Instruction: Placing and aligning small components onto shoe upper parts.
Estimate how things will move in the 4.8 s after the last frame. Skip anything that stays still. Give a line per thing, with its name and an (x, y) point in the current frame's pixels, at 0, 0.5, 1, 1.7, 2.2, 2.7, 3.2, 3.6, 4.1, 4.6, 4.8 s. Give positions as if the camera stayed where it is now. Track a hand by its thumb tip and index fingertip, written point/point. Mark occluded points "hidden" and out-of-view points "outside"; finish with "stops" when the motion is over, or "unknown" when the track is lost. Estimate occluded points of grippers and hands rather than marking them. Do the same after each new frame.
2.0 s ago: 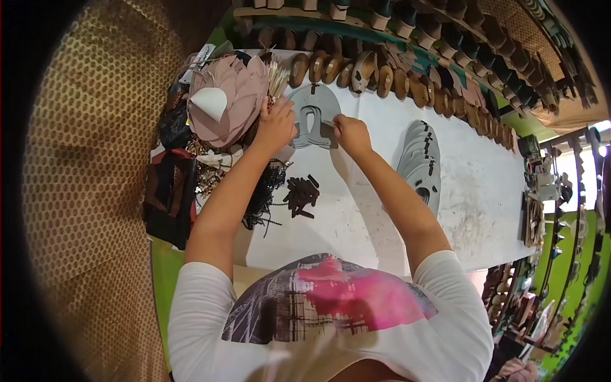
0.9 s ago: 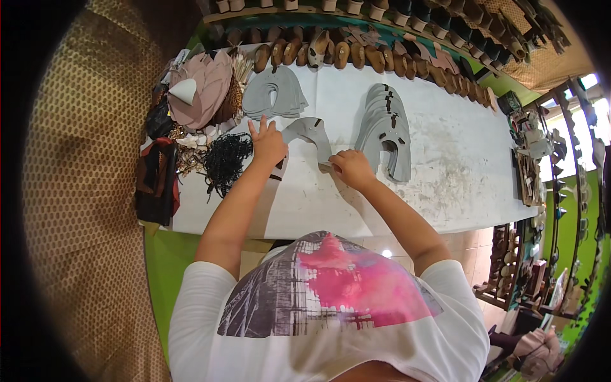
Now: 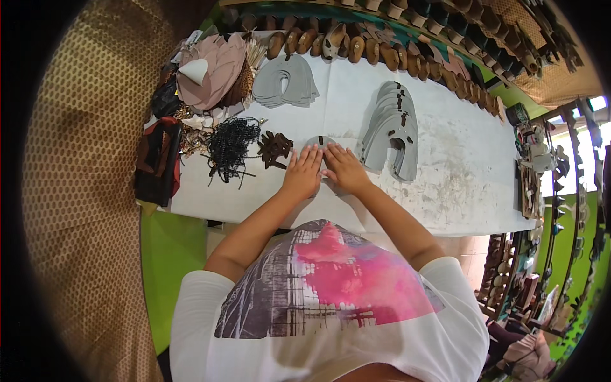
gray U-shaped shoe upper: (321, 149) (311, 150) (318, 153) (318, 153) (318, 153) (324, 152) (325, 150) (328, 151) (329, 153) (333, 160) (333, 160)
small dark brown strip: hidden hidden (310, 136) (326, 154) (326, 165) (331, 154) (329, 154) (330, 154) hidden hidden hidden
left hand: (319, 174)/(319, 151) (325, 183)/(318, 159) (305, 164)/(303, 156) (322, 157)/(322, 152) (322, 169)/(320, 163) (318, 153)/(315, 136) (320, 154)/(319, 143) (323, 158)/(320, 146) (326, 153)/(319, 143) (332, 178)/(328, 162) (334, 170)/(329, 158)
right hand: (323, 171)/(326, 151) (310, 147)/(308, 131) (310, 140)/(311, 136) (331, 157)/(334, 150) (329, 170)/(329, 168) (334, 157)/(334, 155) (331, 159)/(333, 157) (333, 155)/(335, 152) (330, 161)/(332, 159) (338, 171)/(339, 166) (338, 172)/(339, 168)

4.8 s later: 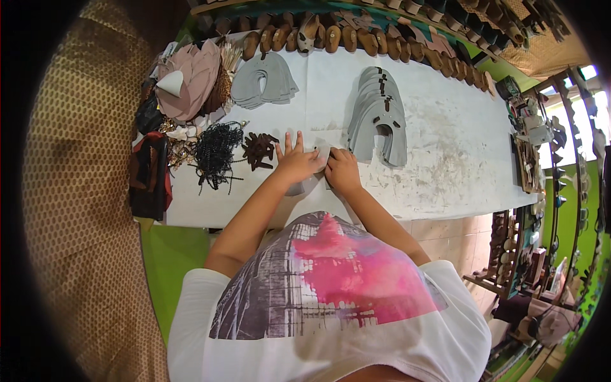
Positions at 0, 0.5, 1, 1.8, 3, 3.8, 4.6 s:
gray U-shaped shoe upper: (319, 154) (319, 153) (318, 152) (310, 153) (310, 147) stops
left hand: (322, 164)/(316, 152) (313, 149)/(310, 147) (311, 148)/(309, 147) (305, 142)/(306, 141) (310, 145)/(304, 140) (304, 140)/(298, 126) (295, 157)/(294, 142)
right hand: (327, 166)/(327, 161) (327, 167)/(328, 161) (326, 166)/(326, 160) (319, 167)/(322, 150) (318, 155)/(316, 148) (322, 156)/(322, 153) (322, 162)/(324, 154)

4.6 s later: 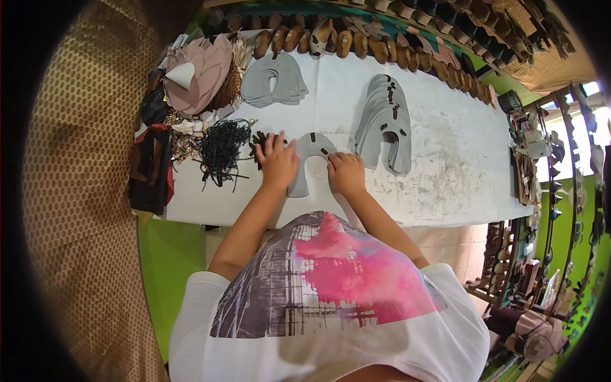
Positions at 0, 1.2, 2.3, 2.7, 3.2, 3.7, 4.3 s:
small dark brown strip: hidden (306, 141) (304, 153) (305, 151) hidden hidden (301, 155)
left hand: (300, 158)/(301, 143) (304, 146)/(302, 144) (299, 157)/(296, 151) (299, 156)/(297, 153) (300, 158)/(301, 156) (303, 163)/(304, 154) (306, 173)/(303, 157)
right hand: (328, 165)/(330, 157) (310, 148)/(309, 152) (319, 143)/(320, 130) (317, 144)/(318, 130) (310, 154)/(316, 149) (305, 150)/(313, 150) (308, 145)/(310, 150)

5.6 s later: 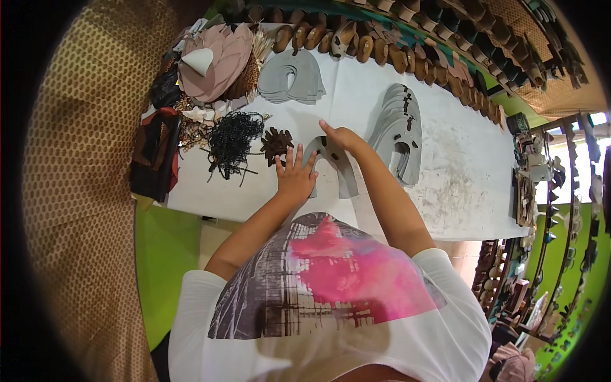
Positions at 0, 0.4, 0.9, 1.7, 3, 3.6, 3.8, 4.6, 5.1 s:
gray U-shaped shoe upper: (326, 151) (323, 150) (327, 149) (328, 150) (408, 137) stops
small dark brown strip: (335, 156) (335, 156) (335, 156) hidden (410, 145) hidden hidden (412, 146) (412, 146)
small dark brown strip: hidden hidden (317, 152) hidden (395, 136) hidden hidden (397, 138) (397, 138)
right hand: (317, 134)/(327, 139) (315, 153)/(331, 152) (337, 144)/(341, 133) (330, 173)/(335, 155) (414, 151)/(419, 144) (392, 155)/(402, 139) (398, 151)/(406, 139) (307, 105)/(306, 97) (312, 97)/(312, 97)

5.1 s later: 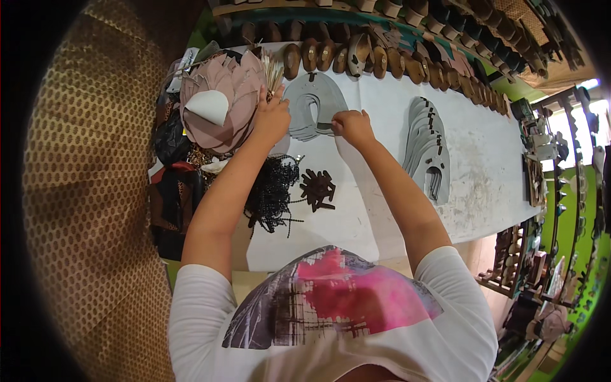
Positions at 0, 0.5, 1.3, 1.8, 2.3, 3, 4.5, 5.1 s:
gray U-shaped shoe upper: (312, 89) (314, 88) (357, 149) (361, 175) (358, 175) (364, 176) (364, 175) (360, 174)
small dark brown strip: hidden hidden hidden hidden hidden (334, 183) (370, 178) (365, 177)
left hand: (285, 118)/(283, 117) (287, 122)/(287, 121) (335, 169)/(334, 166) (357, 201)/(355, 179) (357, 206)/(351, 183) (342, 215)/(339, 201) (358, 178)/(356, 156) (352, 173)/(348, 157)
right hand: (336, 125)/(336, 124) (344, 120)/(341, 117) (386, 172)/(387, 167) (366, 201)/(368, 182) (359, 191)/(360, 173) (337, 186)/(337, 180) (373, 179)/(372, 175) (368, 182)/(368, 177)

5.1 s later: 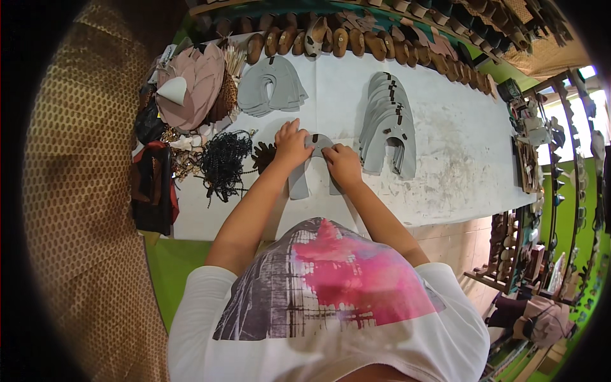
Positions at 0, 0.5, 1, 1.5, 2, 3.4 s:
left hand: (313, 149)/(308, 134) (319, 152)/(313, 143) (327, 158)/(319, 153) (322, 151)/(320, 148) (317, 149)/(316, 149) (306, 142)/(301, 129)
right hand: (327, 157)/(327, 152) (324, 161)/(325, 154) (328, 167)/(329, 162) (333, 173)/(333, 168) (330, 171)/(331, 161) (329, 170)/(333, 154)

